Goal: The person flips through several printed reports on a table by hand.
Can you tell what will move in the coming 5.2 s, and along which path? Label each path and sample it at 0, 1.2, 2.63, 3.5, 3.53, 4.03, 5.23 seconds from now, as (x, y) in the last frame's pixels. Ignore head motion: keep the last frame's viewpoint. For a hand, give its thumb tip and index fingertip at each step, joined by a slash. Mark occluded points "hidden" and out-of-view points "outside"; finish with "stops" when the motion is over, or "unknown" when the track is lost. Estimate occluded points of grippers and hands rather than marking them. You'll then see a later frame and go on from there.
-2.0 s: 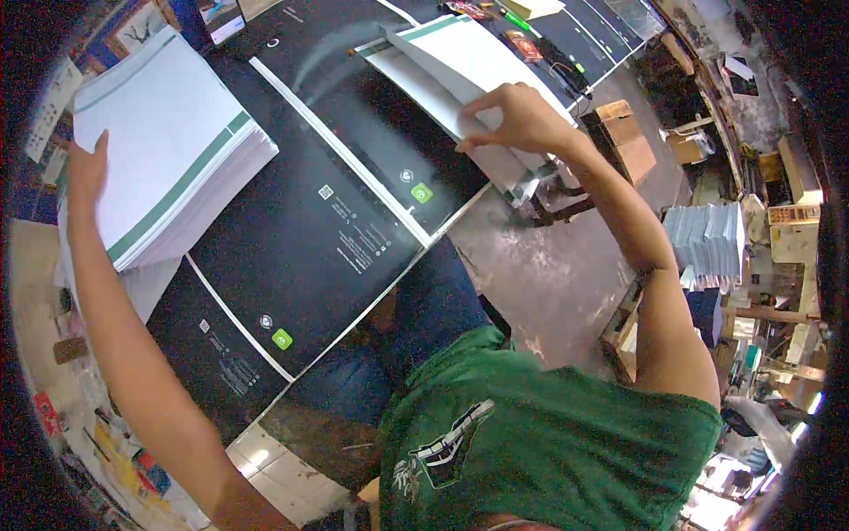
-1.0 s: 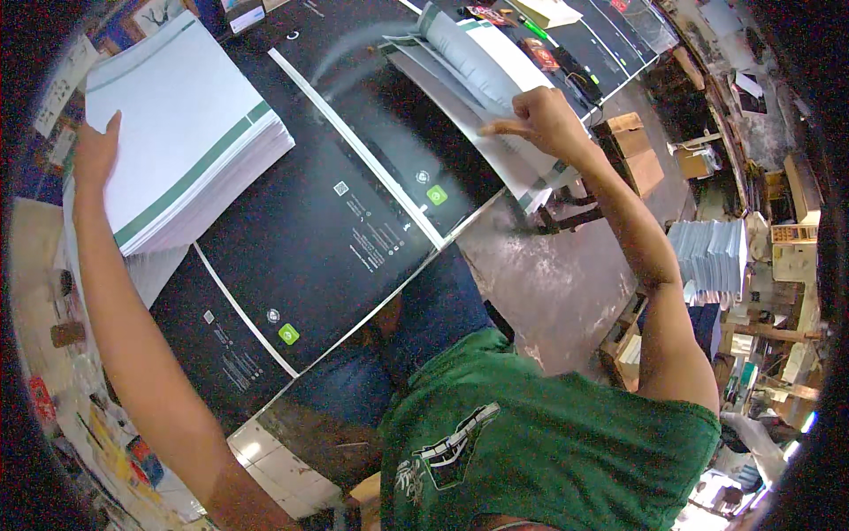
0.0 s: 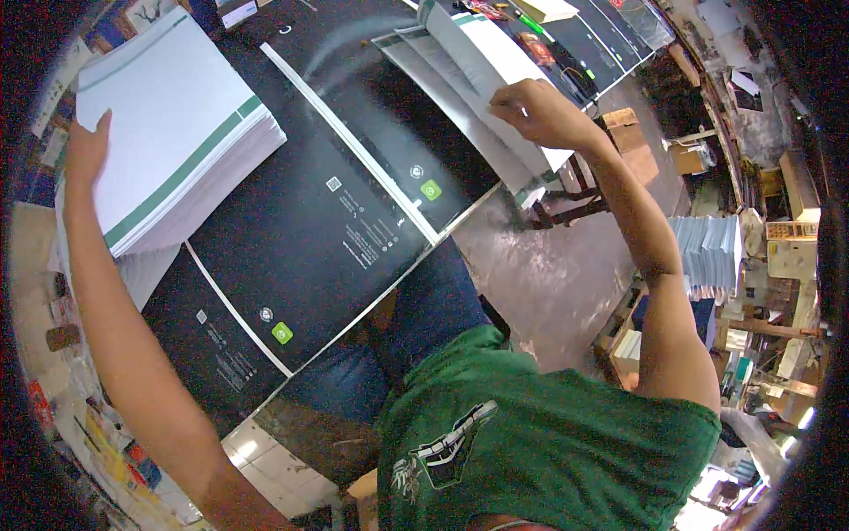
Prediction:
folded printed sheets with green circle diagram: (488, 77) (444, 106) (520, 90) (353, 42) (313, 18) (98, 129) (86, 127)
left hand: (106, 110)/(70, 119) (439, 134)/(443, 147) (386, 168)/(390, 177) (74, 268)/(77, 265) unknown
right hand: (490, 115)/(495, 108) (455, 167)/(460, 134) (647, 42)/(643, 14) (624, 21)/outside outside outside (437, 171)/(405, 141)

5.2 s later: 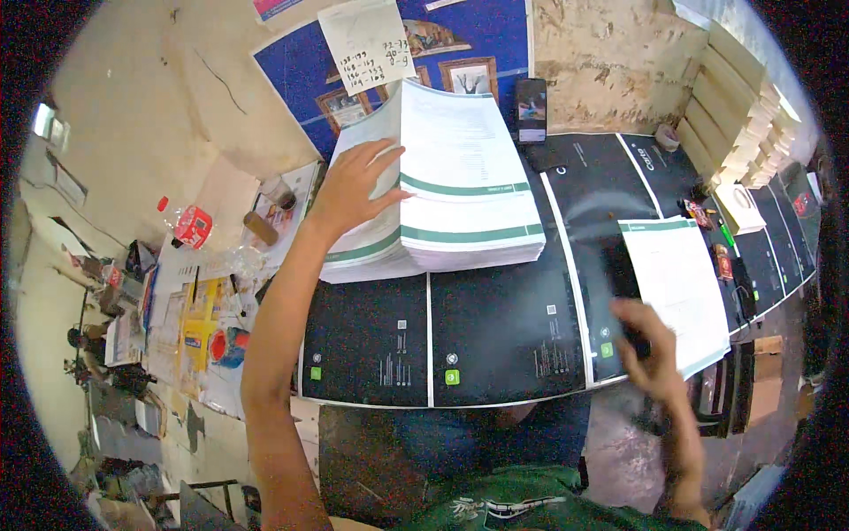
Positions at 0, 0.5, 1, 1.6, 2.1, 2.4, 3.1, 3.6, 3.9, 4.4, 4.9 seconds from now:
folded printed sheets with green circle diagram: (414, 139) (408, 136) (405, 137) (390, 151) (404, 139) (405, 138) stops
left hand: (410, 191)/(405, 152) (396, 189)/(400, 172) (402, 107)/(376, 84) (410, 113)/(380, 104) (417, 198)/(406, 179) (410, 194)/(411, 183) (407, 200)/(410, 187) (406, 200)/(409, 186) (388, 209)/(393, 186) (389, 195)/(399, 188) (389, 193)/(398, 188)
right hand: (622, 333)/(615, 306) (562, 362)/(562, 347) (558, 360)/(561, 350) (555, 360)/(559, 350) (559, 357)/(562, 350) (561, 357)/(564, 352) (655, 333)/(672, 328) (652, 334)/(673, 334) (645, 334)/(668, 333) (647, 336)/(670, 326) (672, 326)/(678, 323)

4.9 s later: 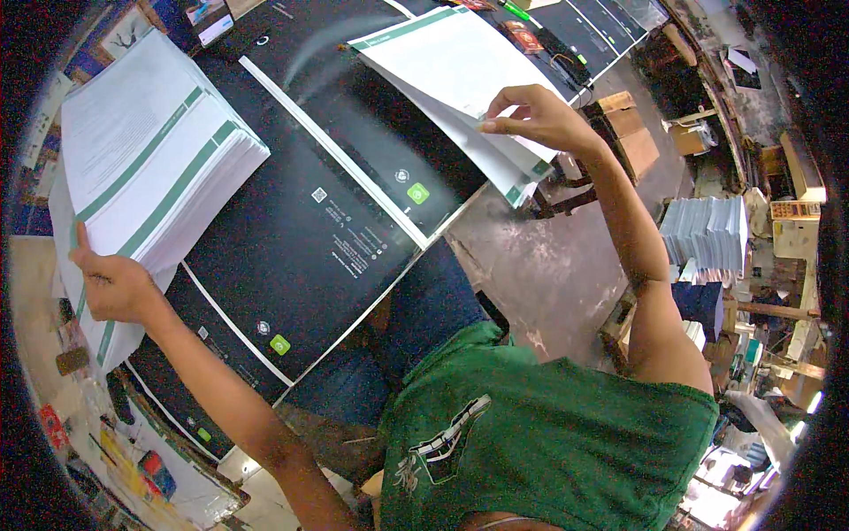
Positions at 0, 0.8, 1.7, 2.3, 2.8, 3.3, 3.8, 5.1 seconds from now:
folded text sheets with green borders: (458, 80) (460, 80) (473, 79) (465, 80) (466, 80) (469, 79) (477, 76) hidden
left hand: (76, 251)/(89, 227) (76, 253)/(88, 226) (86, 233)/(90, 206) (92, 247)/(89, 219) (76, 251)/(87, 226) stops
right hand: (488, 126)/(495, 119) (485, 150)/(485, 116) (494, 146)/(498, 118) (490, 145)/(491, 117) (486, 142)/(483, 119) (473, 159)/(488, 127) (490, 137)/(493, 129) unknown

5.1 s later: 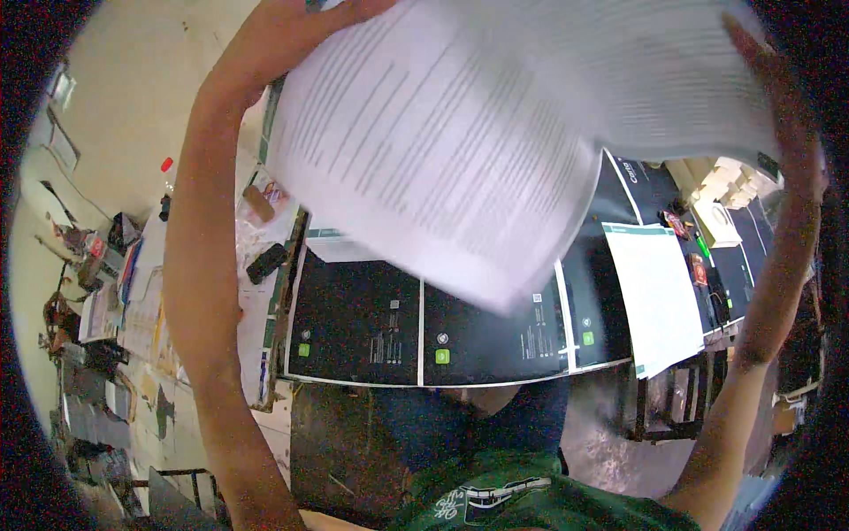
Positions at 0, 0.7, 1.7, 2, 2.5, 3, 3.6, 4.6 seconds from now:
folded text sheets with green borders: (544, 106) (398, 152) (413, 152) stops
left hand: (399, 3)/outside (360, 211)/(362, 189) (395, 235)/(391, 197) (396, 178)/(385, 155) (429, 149)/(402, 124) (361, 202)/(378, 198) (379, 135)/(364, 145) (390, 83)/(376, 78)

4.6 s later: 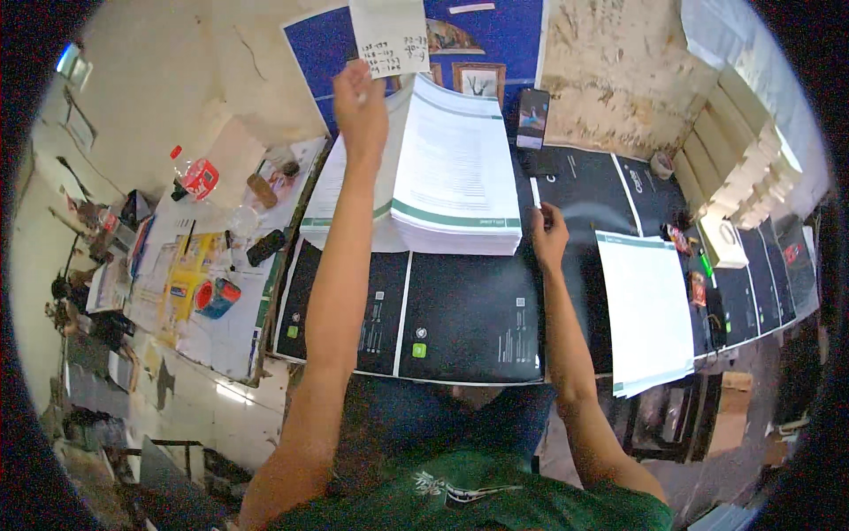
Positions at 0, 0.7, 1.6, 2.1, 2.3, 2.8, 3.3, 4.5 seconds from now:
folded printed sheets with green chapter page: (647, 308) (647, 308) (638, 298) (635, 293) (640, 298) (637, 297) (636, 304) (631, 307)
left hand: (381, 80)/(369, 74) (525, 258)/(526, 263) (510, 272)/(503, 274) stops
right hand: (534, 210)/(541, 205) (553, 205)/(557, 200) (609, 330)/(632, 329) (628, 322)/(645, 329) (645, 324)/(650, 297) (611, 325)/(626, 322) (616, 328)/(628, 315) (616, 335)/(628, 320)

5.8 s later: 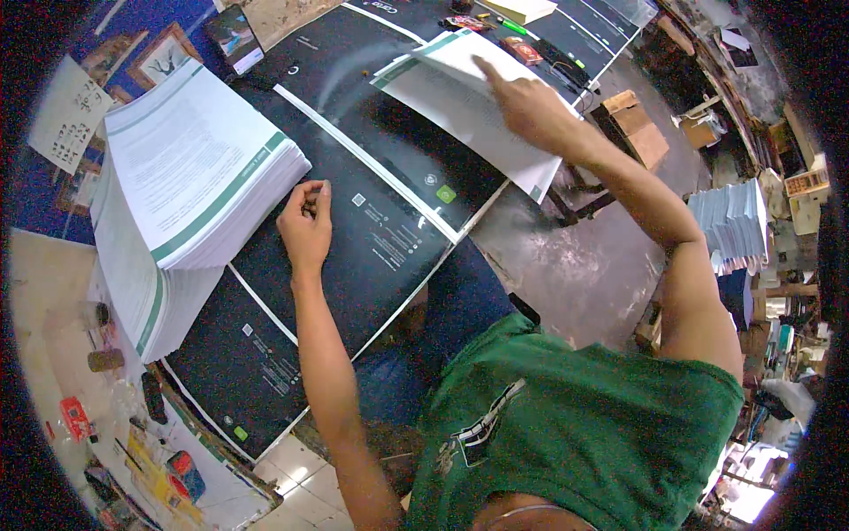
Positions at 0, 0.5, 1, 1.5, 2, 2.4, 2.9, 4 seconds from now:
folded printed sheets with green chapter page: (471, 106) (481, 8) (212, 98) (143, 158) (143, 153) (139, 160) (125, 174) (125, 174)
folded text sheets with green borders: hidden (361, 137) (361, 137) (361, 137) (361, 137) (361, 137) (361, 137) (475, 101)
right hand: (507, 102)/(471, 61) outside unknown

